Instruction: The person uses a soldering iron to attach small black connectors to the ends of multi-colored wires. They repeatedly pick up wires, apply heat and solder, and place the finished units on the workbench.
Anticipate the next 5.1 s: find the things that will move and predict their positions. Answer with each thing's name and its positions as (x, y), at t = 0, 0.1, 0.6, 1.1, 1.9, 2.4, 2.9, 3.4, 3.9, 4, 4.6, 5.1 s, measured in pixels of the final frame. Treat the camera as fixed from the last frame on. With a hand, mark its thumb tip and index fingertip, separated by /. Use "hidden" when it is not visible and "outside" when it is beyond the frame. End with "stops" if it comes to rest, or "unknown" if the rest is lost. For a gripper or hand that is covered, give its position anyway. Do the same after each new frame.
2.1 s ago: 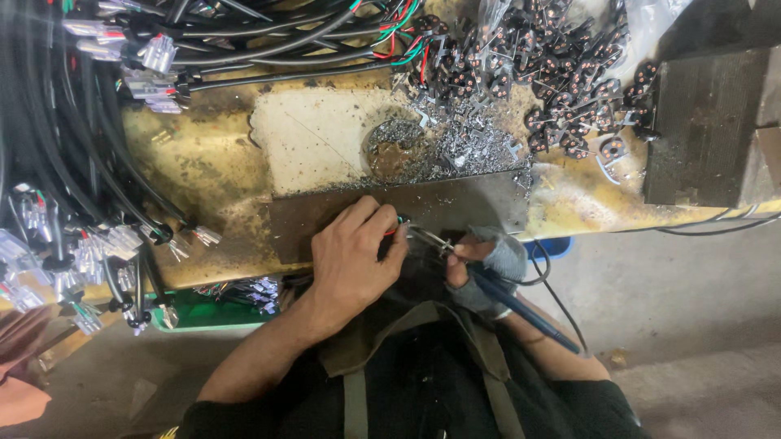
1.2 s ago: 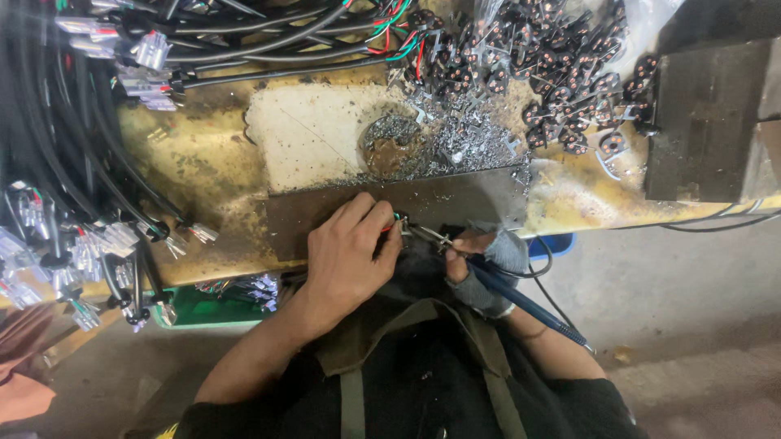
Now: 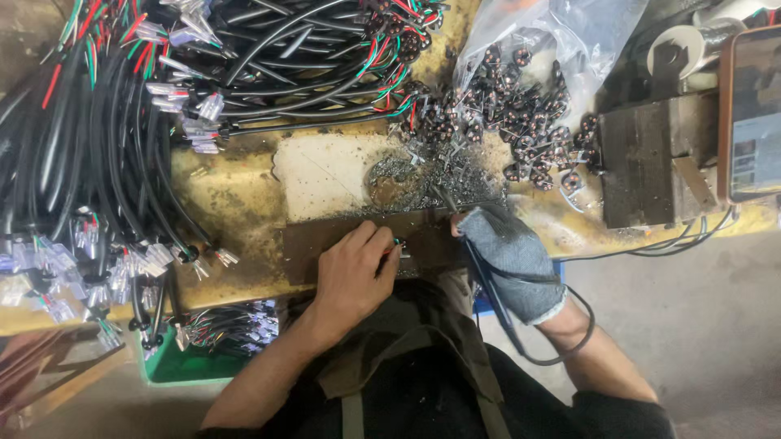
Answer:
blue-handled soldering iron: (478, 262) (476, 275) (504, 221) (445, 273) (450, 272) (472, 256) (494, 251) (470, 265) (471, 265) (473, 265) (472, 274) (459, 285)
black cable with colored wires: (388, 250) (389, 251) (392, 248) (391, 247) (310, 124) stops
black cable with colored wires: hidden hidden hidden hidden hidden (147, 126) (383, 273) (399, 248) (400, 246) (395, 248) (399, 257) (368, 227)
left hand: (398, 248)/(387, 247) (398, 249)/(387, 246) (400, 248)/(387, 247) (395, 253)/(384, 251) (179, 198)/(142, 200) (226, 227)/(232, 217) (370, 301)/(363, 298) (395, 255)/(397, 239) (397, 256)/(393, 245) (401, 256)/(393, 244) (400, 258)/(395, 248) (379, 223)/(373, 218)
right hand: (480, 249)/(467, 229) (481, 247)/(461, 214) (477, 211)/(501, 182) (406, 246)/(433, 233) (402, 245)/(433, 230) (440, 244)/(449, 224) (450, 243)/(475, 218) (423, 246)/(451, 227) (420, 246)/(458, 228) (414, 249)/(435, 236) (417, 251)/(432, 242) (437, 255)/(440, 257)

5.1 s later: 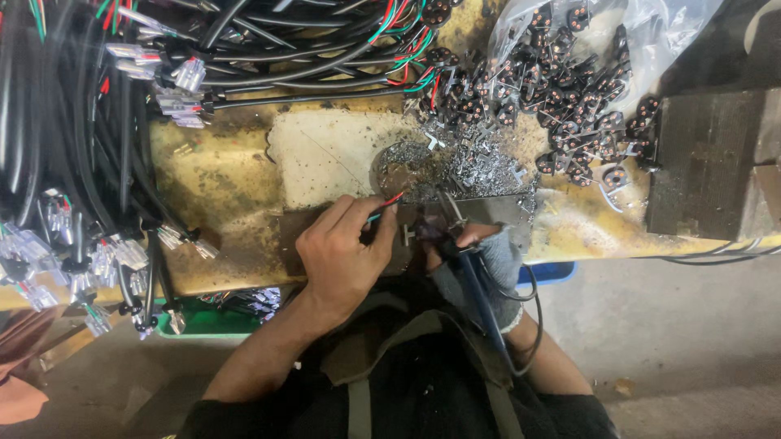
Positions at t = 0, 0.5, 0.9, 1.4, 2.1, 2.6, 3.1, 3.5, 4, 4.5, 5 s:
blue-handled soldering iron: (472, 278) (484, 285) (482, 307) (501, 304) (502, 301) (465, 263) (442, 289) (466, 267) (475, 266) (452, 270) (439, 275)
black cable with colored wires: (377, 213) (388, 247) (398, 241) (399, 242) (399, 242) (390, 241) (388, 238) (393, 239) (367, 227) (378, 246) (380, 258)
left hand: (390, 208)/(382, 204) (404, 241)/(399, 234) (410, 243)/(401, 232) (413, 242)/(402, 234) (414, 243)/(403, 235) (408, 238)/(393, 231) (408, 246)/(399, 229) (403, 240)/(400, 229) (382, 210)/(376, 214) (394, 231)/(390, 233) (404, 251)/(401, 247)
right hand: (451, 244)/(455, 246) (450, 259)/(470, 250) (451, 268)/(464, 264) (469, 266)/(469, 272) (462, 263)/(471, 257) (418, 231)/(441, 232) (425, 254)/(419, 257) (421, 228)/(451, 230) (422, 242)/(458, 229) (407, 255)/(431, 236) (410, 258)/(429, 242)

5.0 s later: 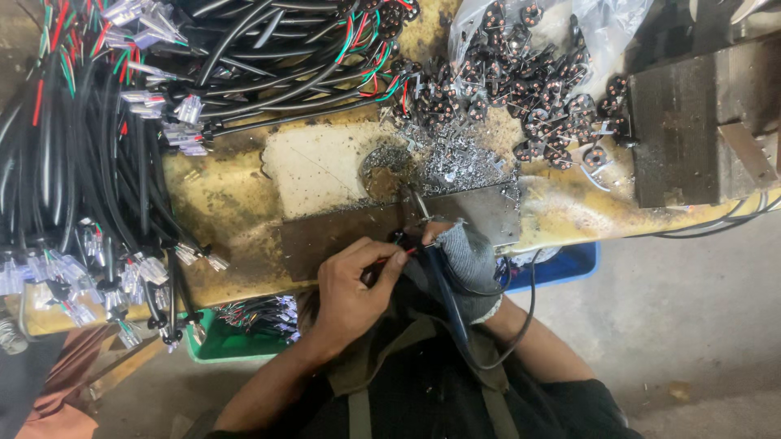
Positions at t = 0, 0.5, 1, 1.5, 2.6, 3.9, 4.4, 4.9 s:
blue-handled soldering iron: (439, 273) (458, 275) (485, 312) (485, 313) (480, 319) (489, 258) (550, 201) (486, 256)
black cable with colored wires: (381, 261) (383, 247) (392, 247) (395, 248) (394, 244) (387, 239) stops
left hand: (401, 252)/(399, 249) (395, 243)/(383, 241) (402, 246)/(389, 246) (405, 245)/(390, 247) (404, 242)/(389, 246) (401, 239)/(384, 243) (401, 234)/(385, 241) (399, 233)/(386, 237)
right hand: (411, 260)/(425, 242) (431, 254)/(442, 226) (443, 269)/(450, 266) (447, 260)/(447, 269) (448, 267)/(454, 290) (437, 264)/(440, 239) (544, 153)/(558, 149) (493, 219)/(476, 188)

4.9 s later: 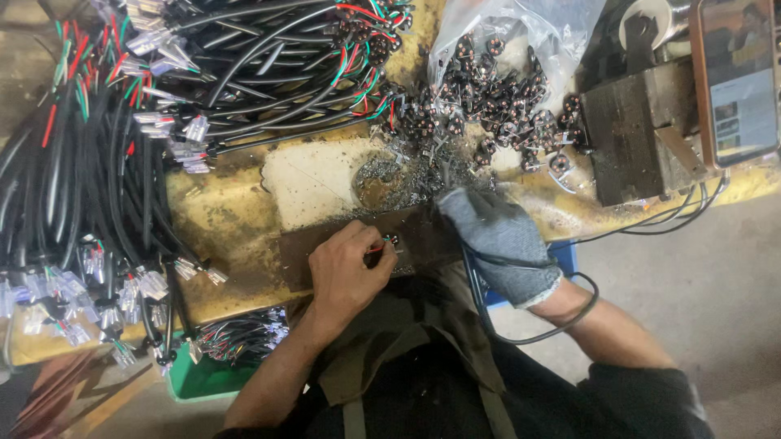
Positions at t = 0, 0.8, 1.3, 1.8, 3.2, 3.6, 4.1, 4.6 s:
blue-handled soldering iron: (470, 262) (452, 270) (450, 254) (436, 269) (489, 262) (474, 261) stops
black cable with colored wires: (375, 249) (374, 253) (376, 250) (370, 250) (291, 138) stops
black cable with colored wires: hidden hidden hidden hidden (405, 271) (403, 259) (403, 250) (390, 263)
small round black connector: hidden hidden (417, 224) (409, 231) (388, 236) stops
left hand: (389, 244)/(376, 249) (390, 248)/(375, 253) (390, 246)/(375, 253) (376, 247)/(354, 234) (401, 300)/(391, 293) (410, 267)/(405, 258) (390, 265)/(395, 238) (400, 259)/(394, 253)
right hand: (474, 228)/(457, 199) (468, 201)/(448, 218) (415, 235)/(436, 211) (396, 245)/(424, 224) (434, 243)/(470, 218) (417, 258)/(443, 228) (417, 247)/(453, 220) (415, 250)/(448, 226)

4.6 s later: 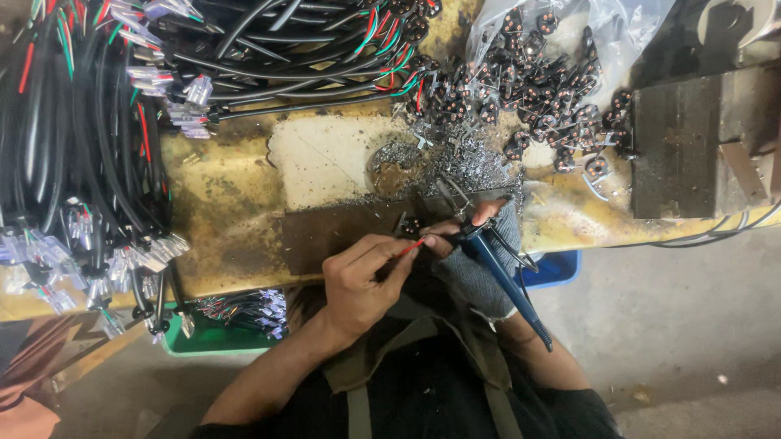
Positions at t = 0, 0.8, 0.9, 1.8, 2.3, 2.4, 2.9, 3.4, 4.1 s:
blue-handled soldering iron: (491, 261) (457, 268) (459, 269) (472, 304) (483, 306) (479, 307) (481, 310) (483, 311) (493, 296)
black cable with colored wires: (400, 252) (375, 211) (374, 227) (393, 246) (389, 241) stops
left hand: (412, 250)/(406, 243) (387, 214)/(374, 212) (390, 228)/(379, 225) (405, 244)/(388, 247) stops
right hand: (427, 240)/(466, 219) (432, 242)/(435, 235) (422, 255)/(444, 236) (440, 270)/(448, 270) (448, 264)/(457, 267) (450, 275)/(460, 274) (449, 275)/(460, 271) (447, 278)/(460, 275) (451, 265)/(462, 257)

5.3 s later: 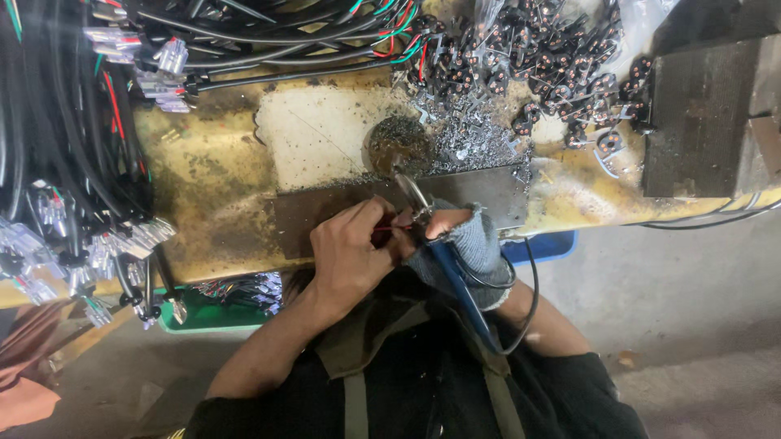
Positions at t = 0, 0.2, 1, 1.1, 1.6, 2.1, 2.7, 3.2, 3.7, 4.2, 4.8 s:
blue-handled soldering iron: (448, 266) (447, 256) (459, 248) (463, 247) (481, 229) (476, 242) (437, 257) (450, 251) (452, 251) (476, 286) (476, 287)
black cable with colored wires: (382, 230) (386, 222) (395, 217) (398, 218) (407, 226) (364, 198) (379, 234) (391, 224) (379, 226) (388, 231) (390, 237)
small round black connector: hidden hidden hidden hidden hidden (387, 208) hidden hidden (397, 219) (405, 219) (405, 218)
left hand: (400, 229)/(387, 216) (398, 228)/(387, 214) (398, 223)/(394, 212) (400, 227)/(396, 214) (410, 227)/(408, 215) (381, 179)/(370, 184) (395, 216)/(391, 214) (390, 227)/(384, 222) (394, 227)/(386, 221) (403, 227)/(390, 227) (405, 227)/(394, 226)
right hand: (417, 234)/(422, 232) (433, 214)/(430, 220) (423, 222)/(443, 209) (419, 218)/(445, 204) (421, 219)/(463, 188) (418, 227)/(462, 198) (412, 230)/(420, 218) (425, 223)/(426, 220) (424, 234)/(453, 204) (451, 245)/(454, 246) (447, 252)/(449, 252)

